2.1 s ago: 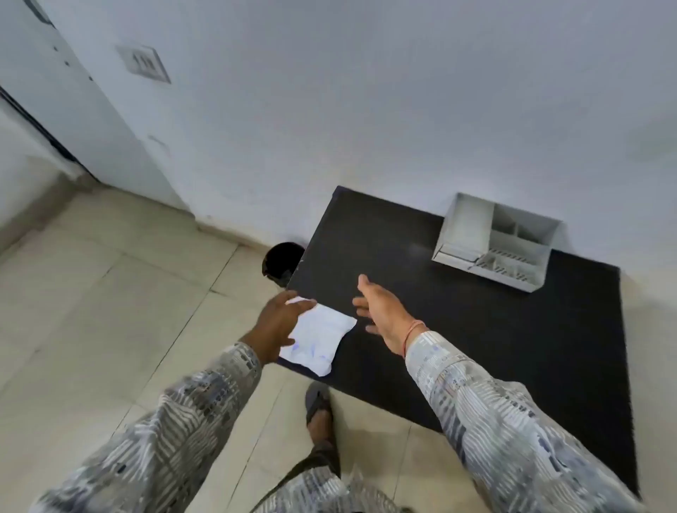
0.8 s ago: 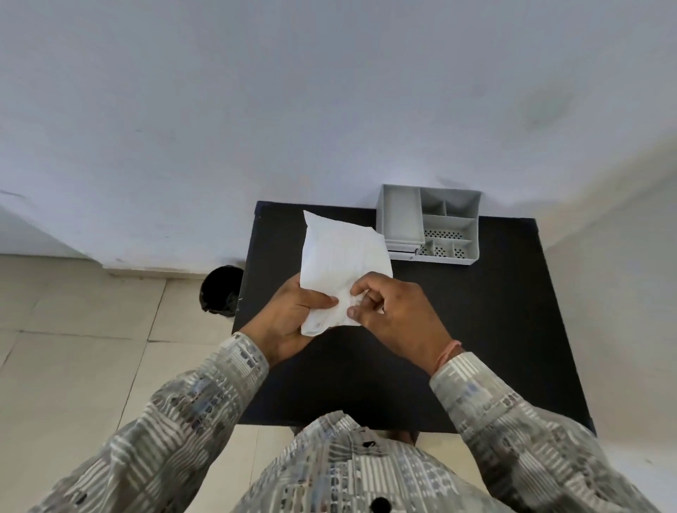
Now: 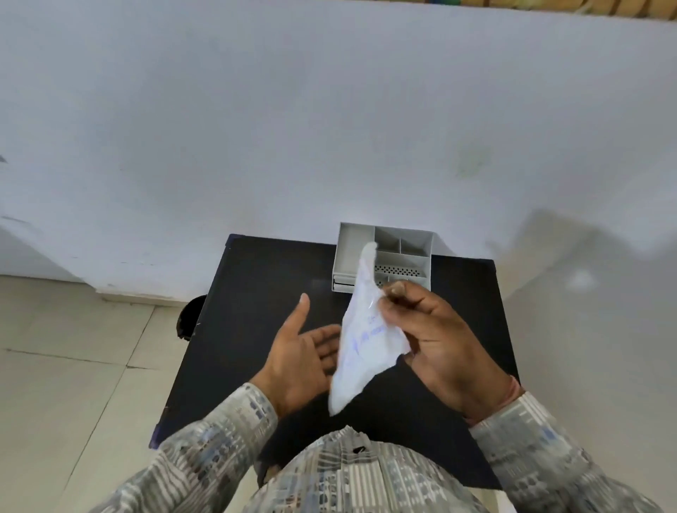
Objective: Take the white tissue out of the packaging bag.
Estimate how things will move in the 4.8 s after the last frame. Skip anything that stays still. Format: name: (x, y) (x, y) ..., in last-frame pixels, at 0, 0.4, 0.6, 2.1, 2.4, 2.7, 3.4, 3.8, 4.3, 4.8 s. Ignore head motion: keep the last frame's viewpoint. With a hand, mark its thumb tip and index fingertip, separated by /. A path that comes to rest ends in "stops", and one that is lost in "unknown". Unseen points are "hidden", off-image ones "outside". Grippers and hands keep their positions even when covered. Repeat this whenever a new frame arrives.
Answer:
white packaging bag with blue print: (365, 333) (384, 351) (382, 354) (257, 368) (243, 368) (245, 377) (245, 383) (248, 386) (246, 385) (241, 393)
left hand: (315, 298)/(354, 328) (353, 338)/(342, 312) (352, 337)/(342, 304) (240, 371)/(233, 370) (227, 365)/(223, 367) (226, 373)/(222, 373) (224, 381)/(223, 379) (226, 386)/(229, 379) (219, 388)/(225, 379) (231, 391)/(228, 383)
right hand: (386, 305)/(382, 300) (446, 322)/(435, 313) (448, 326)/(421, 330) (322, 382)/(317, 382) (315, 383)/(312, 384) (314, 388)/(311, 389) (304, 388)/(304, 393) (294, 381)/(299, 386) (298, 384)/(307, 386) (287, 395)/(298, 393)

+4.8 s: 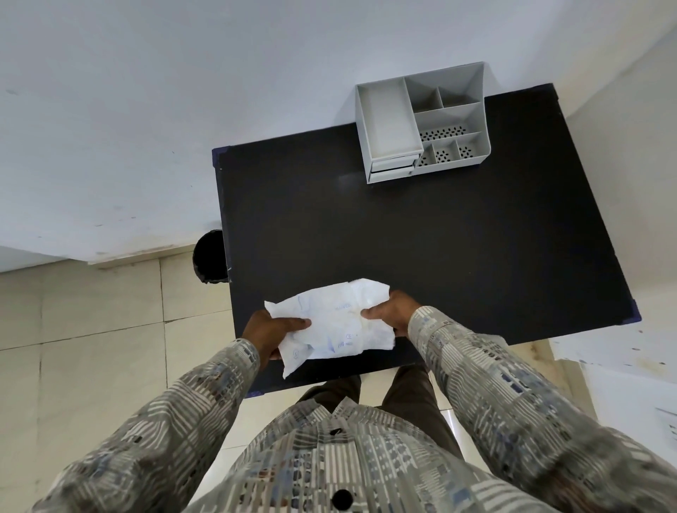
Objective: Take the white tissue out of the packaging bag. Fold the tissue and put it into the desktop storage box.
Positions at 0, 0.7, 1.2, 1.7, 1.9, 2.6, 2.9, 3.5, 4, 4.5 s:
white tissue: (374, 312) (385, 306) (407, 275) (435, 229) (447, 244) (520, 234) (548, 242) (550, 213) (492, 182) (428, 186)
left hand: (304, 326)/(295, 319) (293, 319)/(281, 318) (376, 284)/(379, 274) (420, 261)/(422, 253) (406, 224)/(424, 231) (456, 200)/(472, 190) (468, 182)/(463, 159) (548, 247)/(519, 204) (492, 222)/(476, 173) (412, 151)/(382, 140)
right hand: (364, 311)/(371, 305) (403, 309)/(403, 299) (430, 266)/(417, 256) (430, 257)/(422, 240) (463, 257)/(449, 250) (610, 245)/(546, 232) (576, 252)/(556, 235) (589, 184)/(550, 190) (588, 140)/(516, 166) (455, 200)/(443, 172)

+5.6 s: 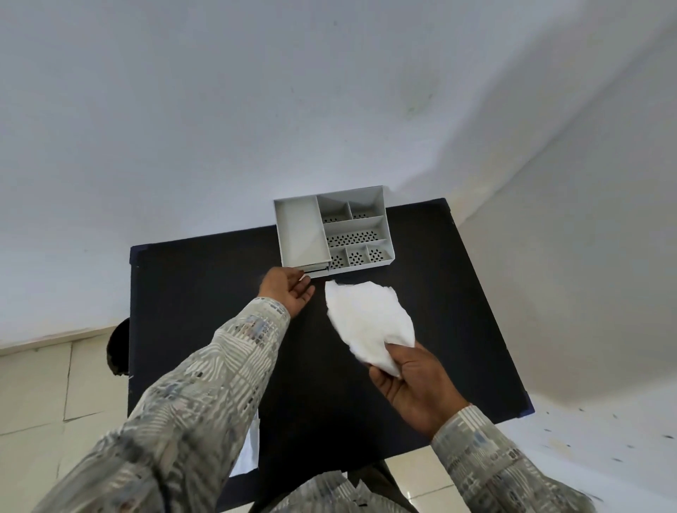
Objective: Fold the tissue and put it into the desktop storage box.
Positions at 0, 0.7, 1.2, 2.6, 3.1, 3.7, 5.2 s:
white tissue: (369, 322) (374, 314) (362, 309) (311, 291) (314, 289) (312, 283) (306, 290)
small grey storage box drawer: (311, 272) (307, 273) (310, 292) stops
left hand: (300, 277)/(307, 273) (299, 277)/(302, 277) (303, 325)/(303, 323) (294, 299)/(295, 292) (296, 305)/(300, 297) (314, 297)/(298, 281) (304, 326)/(307, 291)
right hand: (383, 343)/(379, 329) (389, 332)/(382, 321) (377, 326)/(371, 312) (327, 299)/(323, 271) (321, 300)/(322, 274) (316, 297)/(322, 263) (316, 289)/(301, 270)

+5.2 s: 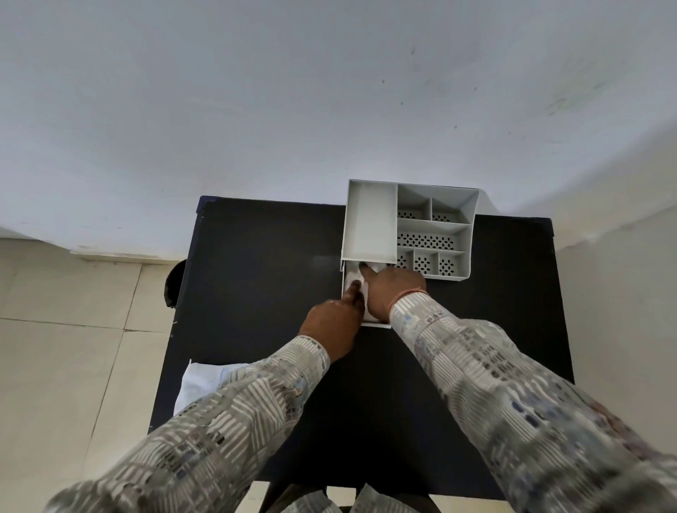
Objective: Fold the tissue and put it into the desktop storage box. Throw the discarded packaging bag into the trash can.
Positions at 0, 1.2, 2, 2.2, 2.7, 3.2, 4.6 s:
white packaging bag with blue print: (205, 384) (205, 384) (205, 384) (205, 384) (205, 384) (205, 384) (225, 398)
white tissue: (360, 289) (370, 287) (366, 275) (371, 275) (372, 269) hidden hidden
small grey storage box drawer: (364, 296) (367, 291) (365, 279) (369, 279) (369, 272) (364, 270) (361, 276)
left hand: (348, 327)/(361, 289) (351, 314)/(364, 276) (340, 310)/(351, 288) (342, 296)/(349, 286) (348, 281)/(352, 268) (343, 300)/(348, 286) (211, 417)/(214, 390)
right hand: (371, 291)/(360, 265) (385, 322)/(382, 277) (376, 310)/(372, 275) (381, 324)/(380, 287) (379, 315)/(382, 284) (369, 309)/(372, 282) (233, 404)/(226, 381)

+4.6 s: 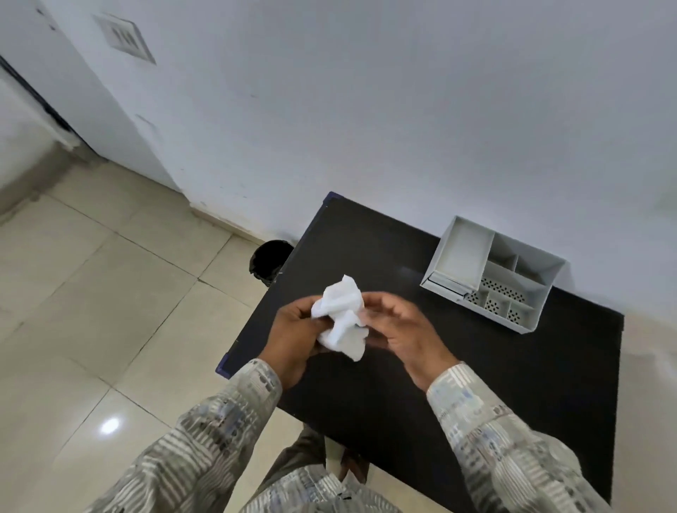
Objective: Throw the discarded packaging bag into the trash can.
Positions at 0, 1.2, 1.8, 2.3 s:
white packaging bag with blue print: (342, 317) outside (115, 135) (224, 177)
left hand: (331, 324)/(340, 307) (6, 216)/(46, 225) (140, 161)/(151, 168) (210, 193)/(215, 199)
right hand: (362, 313)/(357, 300) (52, 250)/(37, 214) (168, 165)/(169, 165) (241, 211)/(243, 208)

